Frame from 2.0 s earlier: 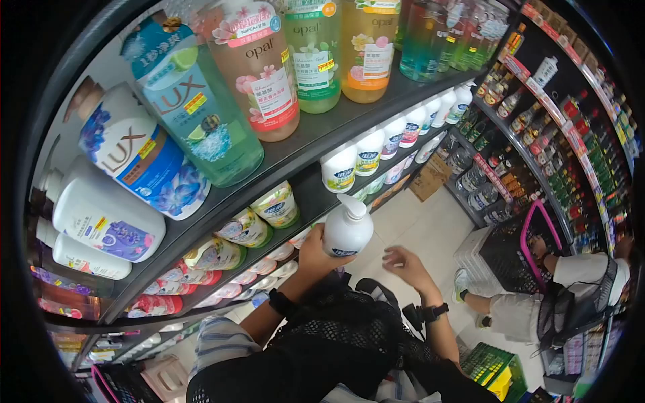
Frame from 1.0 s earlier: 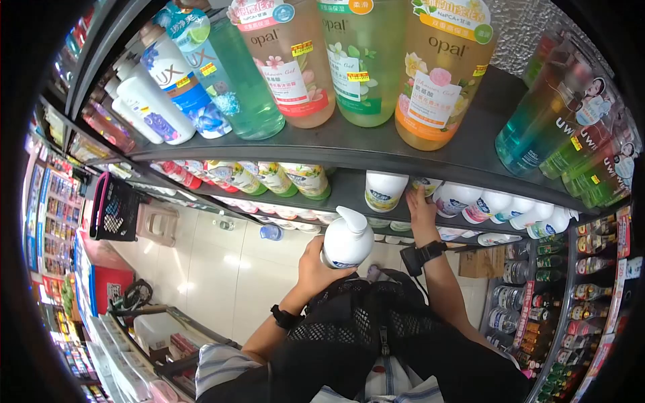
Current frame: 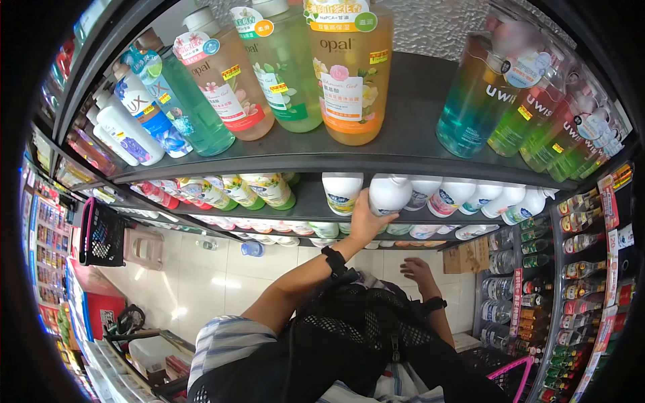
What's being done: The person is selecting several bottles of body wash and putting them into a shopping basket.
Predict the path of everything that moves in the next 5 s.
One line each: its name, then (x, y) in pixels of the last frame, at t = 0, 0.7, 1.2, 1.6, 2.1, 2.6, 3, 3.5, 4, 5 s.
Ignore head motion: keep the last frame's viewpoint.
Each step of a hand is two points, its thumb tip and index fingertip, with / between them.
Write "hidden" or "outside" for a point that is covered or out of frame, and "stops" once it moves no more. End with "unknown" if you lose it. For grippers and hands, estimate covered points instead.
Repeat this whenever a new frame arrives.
left hand: (395, 217)/(377, 191) (343, 261)/(341, 253) (252, 338)/(254, 336) (241, 338)/(248, 339) (231, 355)/(237, 355) (200, 356)/(204, 355) (149, 330)/(154, 330) (146, 332)/(148, 332) (118, 293)/(120, 294) (85, 263)/(84, 268)
right hand: (407, 262)/(404, 259) (405, 289)/(404, 289) (385, 203)/(371, 209) (343, 257)/(347, 260) (244, 273)/(246, 273) (202, 265)/(204, 264) (156, 279)/(158, 279) (146, 268)/(149, 267) (132, 249)/(135, 249) (89, 234)/(88, 235)

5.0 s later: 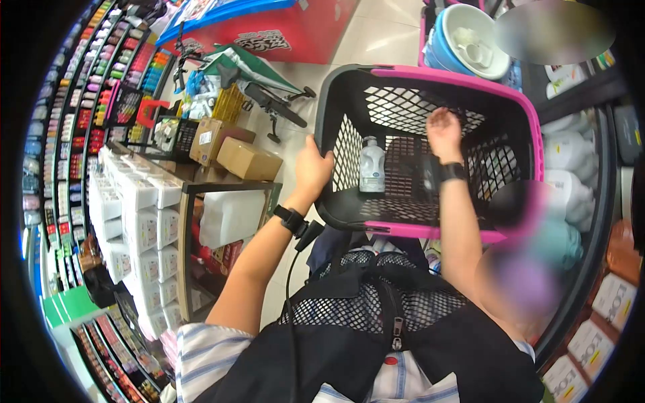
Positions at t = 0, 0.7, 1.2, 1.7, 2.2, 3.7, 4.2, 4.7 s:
white pump bottle with blue logo and yellow-green label: (372, 166) (373, 167) (382, 146) (426, 322) (352, 375) outside outside outside
left hand: (330, 152)/(313, 136) (329, 152)/(314, 136) (331, 153)/(316, 137) (335, 144)/(320, 126) (357, 253)/(367, 233) outside outside outside
right hand: (445, 114)/(442, 114) (369, 167)/(373, 168) (391, 152)/(380, 143) (473, 303)/(473, 273) (374, 388)/(381, 379) outside (260, 383)/(261, 381) (254, 378)/(255, 375)

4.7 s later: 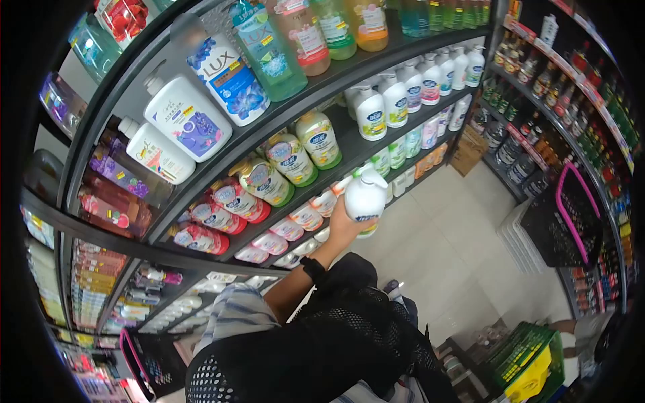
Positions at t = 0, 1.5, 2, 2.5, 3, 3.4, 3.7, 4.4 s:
white pump bottle with blue logo and yellow-green label: (365, 201) (350, 123) (345, 124) (345, 124) (345, 124) (345, 124) (345, 124) hidden
left hand: (376, 220)/(356, 194) (366, 131)/(350, 138) (379, 189)/(379, 199) (353, 282)/(354, 285) (320, 309)/(324, 308) (315, 364)/(318, 361) (323, 373)/(325, 369) (272, 387)/(277, 384)
right hand: (423, 344)/(421, 344) (468, 254)/(465, 255) (465, 239)/(462, 241) (451, 229)/(450, 231) (387, 233)/(386, 233) (344, 264)/(347, 263) (306, 286)/(309, 286) (244, 307)/(247, 309)

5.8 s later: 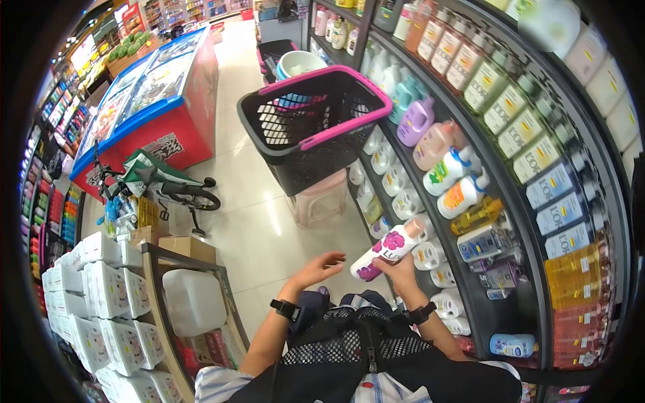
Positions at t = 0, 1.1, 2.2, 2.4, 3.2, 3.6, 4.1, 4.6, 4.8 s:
slim white and magenta floral bottle: (388, 250) (302, 101) (293, 171) (294, 165) stops
left hand: (342, 267)/(341, 256) (283, 115)/(285, 115) (260, 126)/(258, 128) (261, 125)/(259, 128) (199, 211)/(199, 214) (206, 203)/(209, 210) (205, 152)/(203, 161) (231, 121)/(226, 130) (243, 111)/(237, 119)
right hand: (374, 261)/(380, 246) (315, 96)/(315, 98) (293, 163)/(303, 170) (298, 155)/(303, 156) (246, 135)/(255, 124) (247, 136)/(254, 128) (248, 137)/(255, 129) (248, 137)/(258, 131) (247, 130)/(265, 130)

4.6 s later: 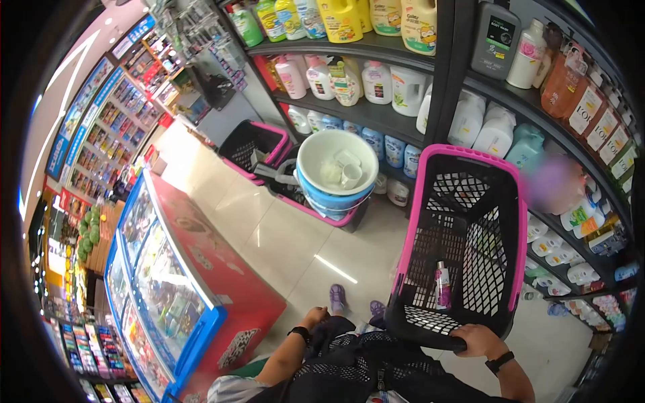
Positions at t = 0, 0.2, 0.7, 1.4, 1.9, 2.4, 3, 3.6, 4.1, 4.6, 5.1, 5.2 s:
large white bottle with green pump: (408, 91) (408, 91) (408, 91) (398, 87) (398, 89) (389, 90) (373, 103) (354, 135) (463, 214) (457, 235) (429, 244) (428, 245)
left hand: (326, 304)/(330, 315) (326, 279)/(327, 292) (295, 246)/(297, 257) (292, 227)/(298, 236) (285, 217)/(293, 226) (286, 211)/(292, 219) (282, 214)/(287, 223) (329, 165)/(346, 119) (443, 224)/(474, 194) (430, 205)/(421, 201) stops
right hand: (457, 354)/(453, 336) (450, 351)/(454, 325) (344, 236)/(349, 224) (388, 89)/(409, 87) (393, 78)/(405, 74) (380, 88)/(390, 84) (367, 108)/(377, 102) (341, 156)/(382, 141) (466, 222)/(488, 223) (456, 228)/(458, 231) (419, 241)/(429, 248) (423, 239)/(427, 248)

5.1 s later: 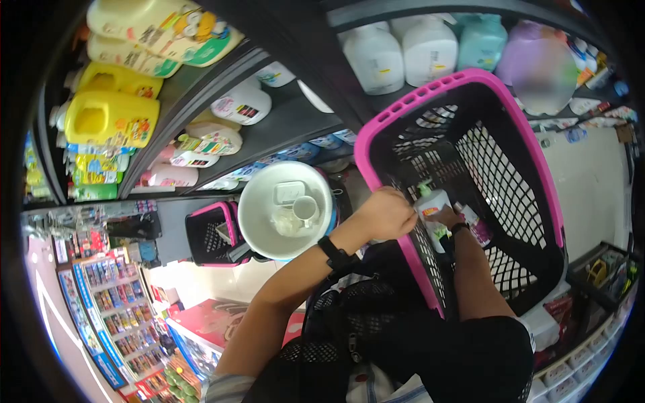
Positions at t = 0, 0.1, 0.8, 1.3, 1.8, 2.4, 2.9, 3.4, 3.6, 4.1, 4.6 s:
white bottle with pink pump: (241, 104) (241, 104) (241, 104) (247, 103) (250, 114) (291, 227) (455, 215) (457, 230) (447, 243) (443, 241) hidden
left hand: (413, 218)/(400, 219) (413, 218)/(400, 219) (241, 136)/(217, 128) (243, 106)/(222, 101) (252, 114)/(220, 106) (279, 262)/(264, 196) (428, 234)/(441, 168) (422, 193)/(405, 194) (421, 193)/(405, 194) (419, 191)/(405, 192) (306, 106)/(279, 95)
right hand: (424, 218)/(436, 208) (425, 211)/(433, 208) (440, 216)/(437, 208) (454, 267)/(452, 258) (450, 261)/(449, 251) (332, 280)/(343, 222) (448, 248)/(479, 205) (450, 245)/(470, 221) (442, 257)/(458, 234) (437, 243)/(448, 225) (376, 247)/(389, 209)

